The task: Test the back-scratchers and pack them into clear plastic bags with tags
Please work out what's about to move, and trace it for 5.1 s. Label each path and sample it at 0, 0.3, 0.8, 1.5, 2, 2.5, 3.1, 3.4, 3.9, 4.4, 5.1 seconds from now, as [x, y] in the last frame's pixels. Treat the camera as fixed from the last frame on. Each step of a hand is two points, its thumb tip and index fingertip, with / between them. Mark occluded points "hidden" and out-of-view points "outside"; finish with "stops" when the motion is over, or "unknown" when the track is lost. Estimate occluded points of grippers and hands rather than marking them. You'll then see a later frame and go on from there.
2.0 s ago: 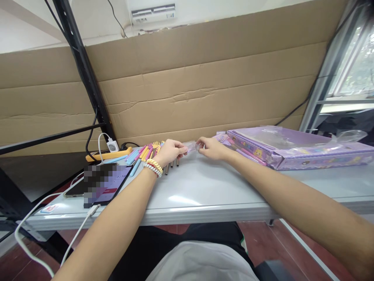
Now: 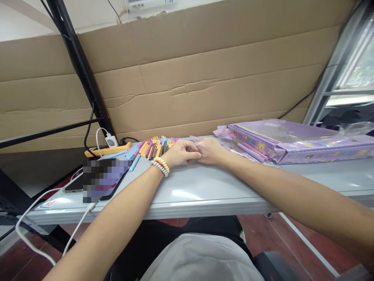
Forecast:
pink back-scratcher in clear bag: [196, 146] [196, 145] [199, 151] [197, 149] [196, 149] [196, 150] [195, 150] [196, 150] [196, 148] [197, 148] [205, 148]
left hand: [202, 156]/[199, 157] [202, 156]/[200, 157] [200, 158]/[196, 160] [195, 158]/[191, 159] [192, 156]/[191, 154] [192, 158]/[190, 153] [192, 160]/[190, 154] [192, 158]/[190, 158] [190, 157]/[190, 155] [193, 161]/[196, 161] [194, 158]/[195, 156]
right hand: [189, 157]/[192, 157] [191, 155]/[195, 153] [201, 159]/[197, 155] [195, 162]/[200, 159] [195, 162]/[195, 154] [200, 160]/[198, 162] [196, 159]/[194, 159] [198, 158]/[194, 160] [197, 162]/[197, 161] [199, 161]/[201, 160] [204, 161]/[209, 159]

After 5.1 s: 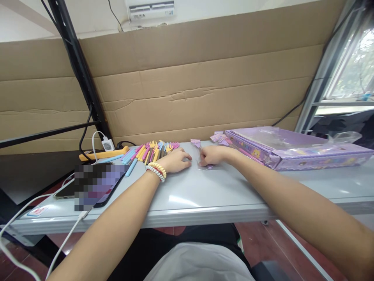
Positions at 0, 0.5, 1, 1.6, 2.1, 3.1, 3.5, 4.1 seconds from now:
pink back-scratcher in clear bag: [202, 154] [205, 152] [215, 151] [219, 148] [221, 148] hidden hidden hidden
left hand: [191, 164]/[192, 162] [189, 164]/[189, 161] [189, 165]/[189, 162] [189, 165]/[188, 162] [188, 165]/[188, 162] [188, 165]/[188, 162] [189, 164]/[189, 160] [221, 155]/[221, 155]
right hand: [202, 166]/[206, 165] [201, 163]/[212, 163] [217, 163]/[219, 166] [210, 150]/[216, 150] [216, 152]/[222, 155] [205, 158]/[217, 158] [207, 153]/[214, 157] unknown

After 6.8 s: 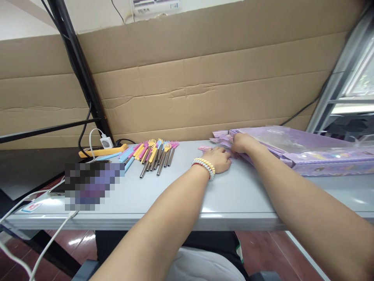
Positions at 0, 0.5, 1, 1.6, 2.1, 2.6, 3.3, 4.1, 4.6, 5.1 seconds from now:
pile of pink paper tags: [212, 152] [214, 154] [212, 154] [207, 153] [206, 157] [198, 160] stops
left hand: [231, 160]/[231, 158] [239, 165]/[233, 159] [228, 161]/[216, 153] [219, 156]/[211, 155] [213, 166]/[205, 156] [167, 140]/[167, 138] [153, 148]/[156, 148] [147, 149]/[147, 149] [150, 152]/[149, 156] [148, 149]/[143, 150]

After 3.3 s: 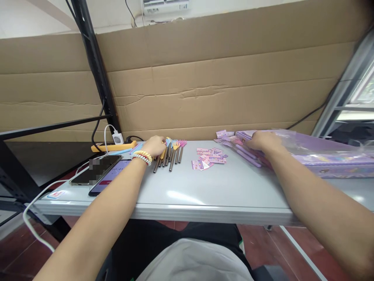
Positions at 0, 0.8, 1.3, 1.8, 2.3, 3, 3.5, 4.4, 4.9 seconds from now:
yellow-claw metal back-scratcher: hidden hidden hidden hidden hidden [173, 126] [214, 139] stops
left hand: [163, 145]/[166, 145] [157, 146]/[156, 146] [160, 149]/[159, 153] [158, 146]/[153, 147] [160, 152]/[155, 152] [165, 136]/[164, 138] [194, 149]/[197, 148] [161, 147]/[155, 147] [160, 151]/[154, 150]
right hand: [244, 142]/[254, 143] [214, 153]/[214, 148] [209, 156]/[213, 158] [210, 157]/[214, 159] [210, 157]/[216, 160] [211, 154]/[212, 152] [203, 139]/[199, 149] [206, 133]/[204, 144] [205, 136]/[204, 146]

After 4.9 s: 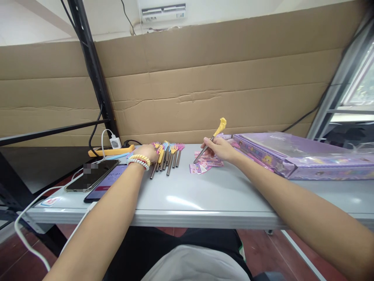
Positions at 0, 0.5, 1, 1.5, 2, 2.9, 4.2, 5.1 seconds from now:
yellow-claw metal back-scratcher: [210, 141] [210, 141] [210, 142] [211, 142] [211, 141] [220, 133] [202, 137] [202, 146]
yellow handle sleeve: hidden hidden hidden hidden hidden [177, 149] [169, 150] hidden
left hand: [158, 155]/[152, 154] [158, 156]/[151, 153] [160, 153]/[157, 155] [166, 158]/[160, 158] [165, 153]/[161, 157] [173, 150]/[173, 152] [181, 146]/[177, 150] [181, 152]/[177, 156]
right hand: [202, 139]/[202, 149] [201, 139]/[202, 150] [202, 139]/[202, 150] [201, 139]/[202, 150] [201, 138]/[202, 149] [210, 127]/[210, 135] [220, 129]/[226, 126] [210, 145]/[211, 146]

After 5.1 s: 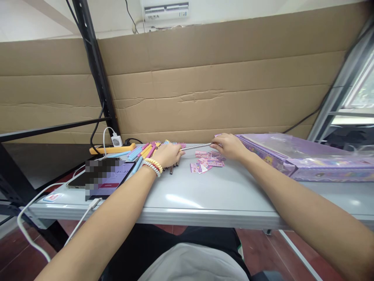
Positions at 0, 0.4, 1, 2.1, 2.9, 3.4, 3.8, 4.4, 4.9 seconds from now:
yellow-claw metal back-scratcher: [203, 145] [202, 150] [203, 149] [204, 150] [203, 149] [201, 150] [199, 151] stops
yellow handle sleeve: hidden hidden [171, 147] [175, 148] [172, 148] [176, 149] [179, 149] stops
left hand: [182, 151]/[178, 155] [180, 153]/[176, 156] [170, 148]/[164, 149] [173, 150]/[168, 150] [169, 151]/[166, 151] [173, 152]/[168, 151] [174, 152]/[170, 151] [175, 153]/[171, 152] [174, 155]/[172, 154]
right hand: [211, 145]/[212, 146] [209, 150]/[215, 154] [206, 149]/[221, 153] [202, 151]/[219, 155] [203, 152]/[217, 155] [199, 152]/[212, 155] [196, 152]/[208, 156] [195, 153]/[207, 156] [203, 156]/[204, 159]

